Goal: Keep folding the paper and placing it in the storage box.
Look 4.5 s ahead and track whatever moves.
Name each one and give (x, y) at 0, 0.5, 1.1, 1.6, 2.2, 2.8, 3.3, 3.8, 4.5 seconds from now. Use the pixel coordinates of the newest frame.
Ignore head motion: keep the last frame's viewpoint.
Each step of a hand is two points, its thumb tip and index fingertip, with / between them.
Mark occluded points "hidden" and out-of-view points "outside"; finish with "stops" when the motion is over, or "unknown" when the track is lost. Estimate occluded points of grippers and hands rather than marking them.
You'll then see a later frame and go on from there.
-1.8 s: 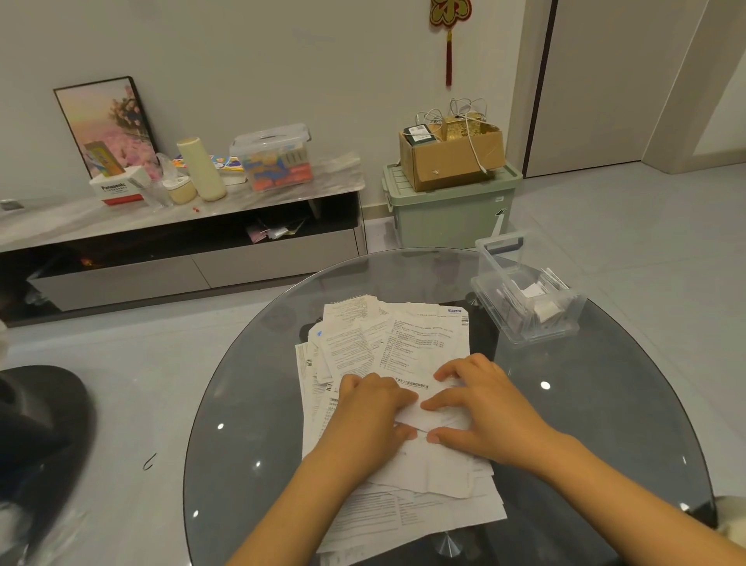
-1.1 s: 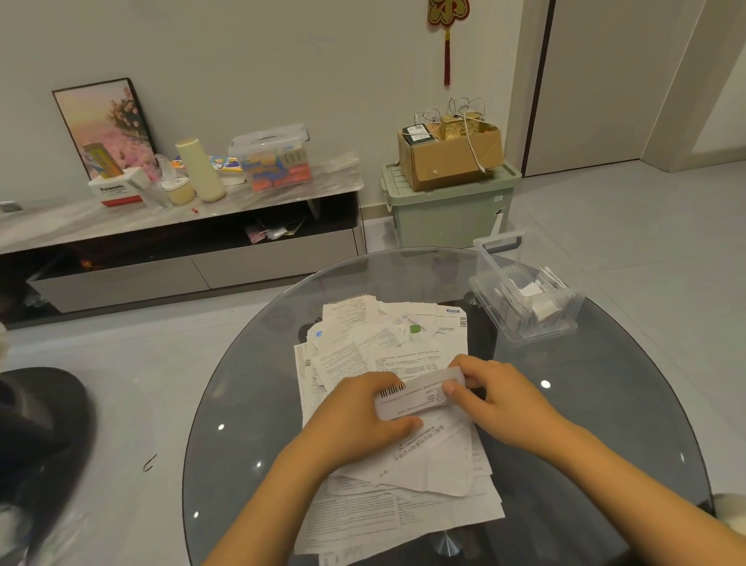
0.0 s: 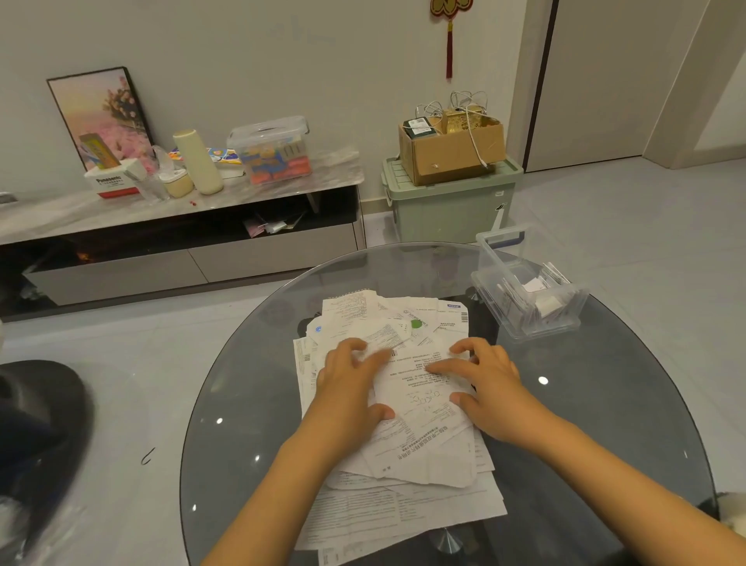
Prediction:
white printed leaflet with barcode: (414, 376) (412, 369) (416, 391) (419, 397) (430, 424) (421, 395) (414, 389) (410, 386) (468, 317)
left hand: (400, 403)/(394, 340) (407, 381)/(414, 367) (422, 401)/(409, 352) (397, 407)/(396, 353) (443, 434)/(437, 401) (428, 396)/(425, 396) (418, 404)/(413, 357) (411, 375)/(405, 372) (462, 311)/(469, 305)
right hand: (446, 385)/(424, 353) (431, 389)/(423, 379) (420, 398)/(415, 358) (447, 400)/(425, 360) (450, 439)/(434, 419) (431, 394)/(428, 388) (426, 402)/(419, 368) (420, 406)/(415, 388) (477, 326)/(477, 321)

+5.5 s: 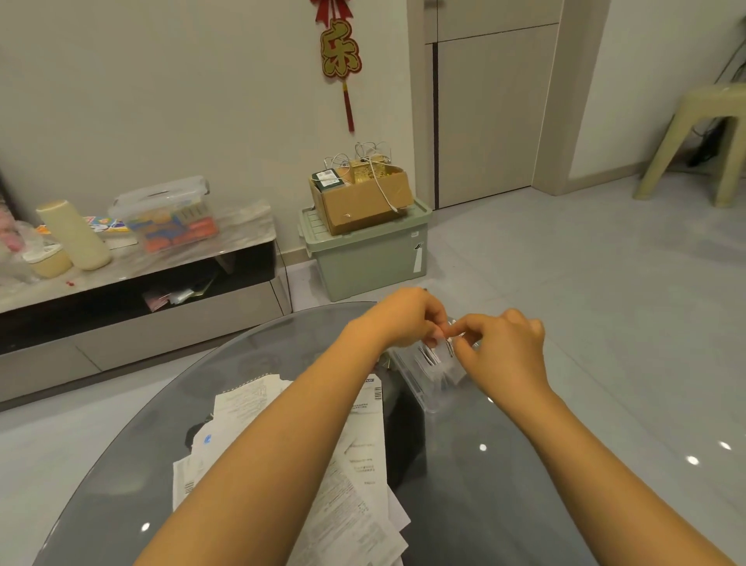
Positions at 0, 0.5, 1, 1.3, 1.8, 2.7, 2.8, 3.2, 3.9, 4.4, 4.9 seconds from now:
white printed leaflet with blue dot: (346, 519) (346, 519) (346, 519) (346, 519) (325, 493) (354, 494) (346, 478) (343, 469) (342, 472) (344, 479) (344, 483)
left hand: (436, 331)/(444, 336) (443, 346)/(448, 347) (416, 342)/(424, 343) (375, 436)/(379, 429) outside/(326, 493) (314, 553)/outside (302, 527)/(289, 557) (312, 540)/(257, 445) (314, 550)/(310, 475) (286, 505)/(299, 496) (301, 519)/(291, 443)
right hand: (457, 321)/(444, 317) (467, 326)/(450, 331) (448, 343)/(433, 337) (403, 405)/(386, 395) (350, 547)/(336, 510) (349, 511)/(349, 512) (345, 505)/(342, 481) (328, 519)/(348, 414) (341, 519)/(325, 480) (341, 501)/(330, 492) (348, 523)/(322, 486)

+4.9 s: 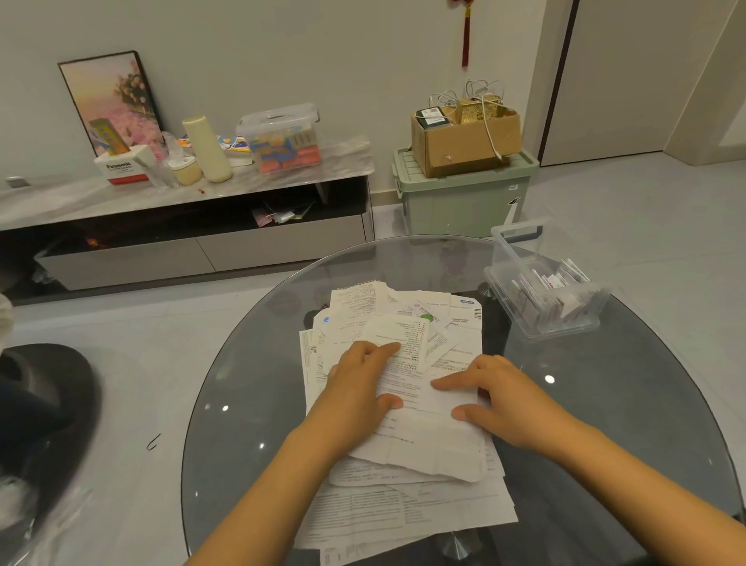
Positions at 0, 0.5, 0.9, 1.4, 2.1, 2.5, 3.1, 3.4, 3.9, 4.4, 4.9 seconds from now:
white printed leaflet with blue dot: (422, 390) (437, 402) (436, 413) (425, 375) (412, 375) (413, 381) (428, 367) (462, 313) (545, 249) (554, 276) (553, 283)
left hand: (404, 390)/(400, 333) (415, 391)/(426, 371) (462, 436)/(447, 394) (436, 394)/(430, 345) (409, 390)/(410, 333) (408, 387)/(413, 364) (422, 363)/(427, 364) (454, 302)/(463, 301) (540, 228)/(552, 235) (553, 260)/(557, 264) (553, 275)/(559, 274)
right hand: (444, 403)/(424, 370) (461, 429)/(439, 382) (455, 410)/(448, 402) (436, 387)/(431, 337) (443, 379)/(421, 363) (421, 397)/(414, 377) (439, 364)/(437, 370) (482, 315)/(477, 318) (574, 252)/(569, 241) (583, 255)/(571, 252) (593, 258)/(573, 258)

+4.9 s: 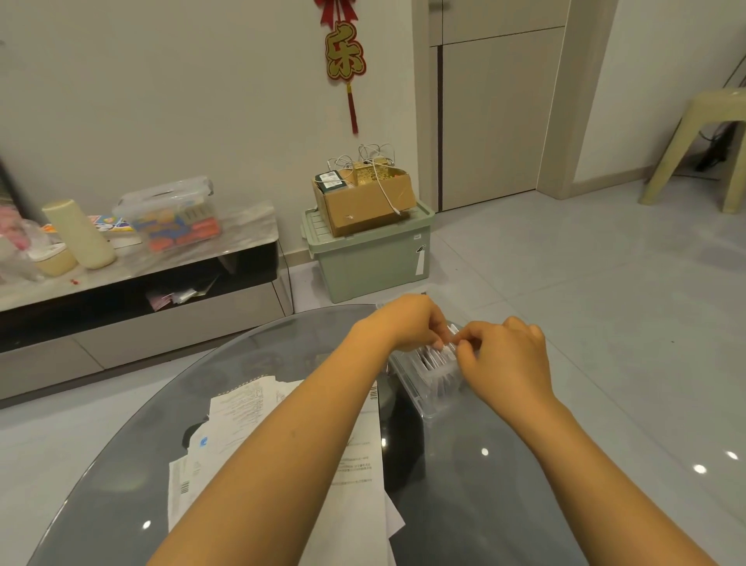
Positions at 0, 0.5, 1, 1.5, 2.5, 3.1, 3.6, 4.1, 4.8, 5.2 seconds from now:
white leaflet with blue stripe: (263, 462) (263, 462) (273, 499) (282, 500) (308, 517) (300, 529) outside (298, 525) (299, 514) (312, 464)
left hand: (439, 344)/(446, 341) (389, 385)/(398, 379) (298, 544)/(276, 459) (293, 527)/(287, 470) (311, 533)/(276, 458) (288, 525)/(268, 466) outside/(325, 514) (311, 526)/(308, 478) (307, 527)/(292, 518) (308, 476)/(312, 475)
right hand: (466, 328)/(452, 327) (417, 372)/(399, 365) (344, 487)/(324, 464) (321, 542)/(307, 476) (324, 527)/(330, 445) (349, 505)/(310, 458) (354, 549)/(309, 549) (308, 526)/(285, 474) (331, 497)/(326, 483) (336, 442)/(340, 434)

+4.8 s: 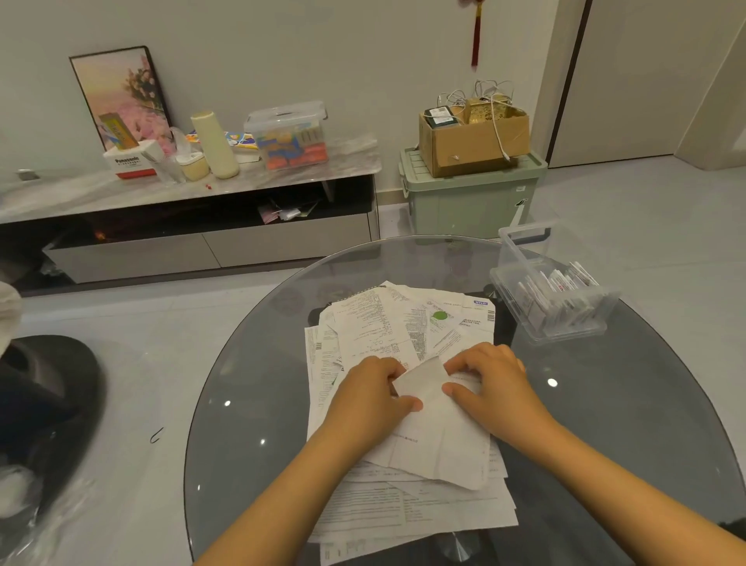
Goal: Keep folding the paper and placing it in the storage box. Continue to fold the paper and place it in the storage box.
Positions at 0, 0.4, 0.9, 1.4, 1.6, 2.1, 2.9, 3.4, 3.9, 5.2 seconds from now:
white leaflet with blue stripe: (421, 380) (444, 339) (521, 262) (567, 242) (570, 255) (586, 251) (575, 272) (584, 280) hidden hidden
white leaflet with plain back: (369, 328) (369, 328) (369, 328) (369, 328) (369, 328) (369, 328) (369, 328) (369, 328) (369, 328) (388, 333)
left hand: (421, 395)/(410, 385) (434, 352)/(436, 353) (496, 274)/(503, 281) (541, 255)/(545, 262) (561, 269)/(562, 275) (577, 264)/(585, 272) (562, 268)/(565, 284) (571, 271)/(591, 278) (563, 261)/(583, 252) (404, 362)/(411, 364)
right hand: (441, 380)/(437, 369) (463, 330)/(465, 326) (530, 278)/(530, 280) (588, 251)/(593, 230) (593, 257)/(590, 243) (615, 256)/(608, 238) (602, 265)/(592, 256) (613, 265)/(596, 284) (624, 259)/(596, 259) (445, 381)/(434, 340)

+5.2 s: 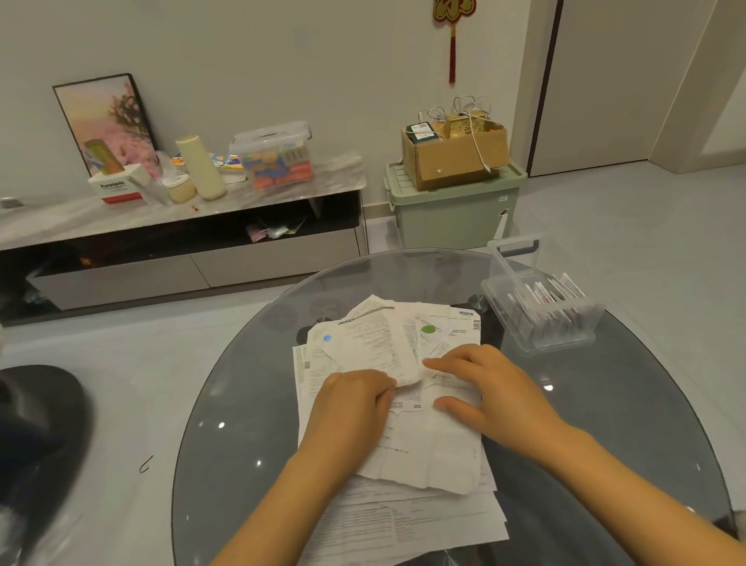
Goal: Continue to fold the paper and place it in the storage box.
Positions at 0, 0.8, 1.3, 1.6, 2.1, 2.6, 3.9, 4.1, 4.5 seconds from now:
white leaflet with plain back: (375, 350) (421, 390) (420, 406) (426, 401) (424, 407) (423, 404) (423, 400) (419, 403) (411, 398)
left hand: (391, 379)/(398, 380) (423, 416)/(398, 353) (404, 426)/(384, 347) (423, 428)/(417, 382) (407, 398)/(409, 387) (411, 407)/(407, 366) (426, 402)/(422, 401) (420, 406)/(424, 383) (412, 409)/(411, 370)
right hand: (432, 396)/(420, 355) (423, 409)/(433, 359) (445, 416)/(421, 365) (439, 428)/(419, 381) (439, 398)/(431, 393) (431, 410)/(417, 366) (423, 408)/(411, 372) (415, 409)/(404, 366) (433, 401)/(409, 371)

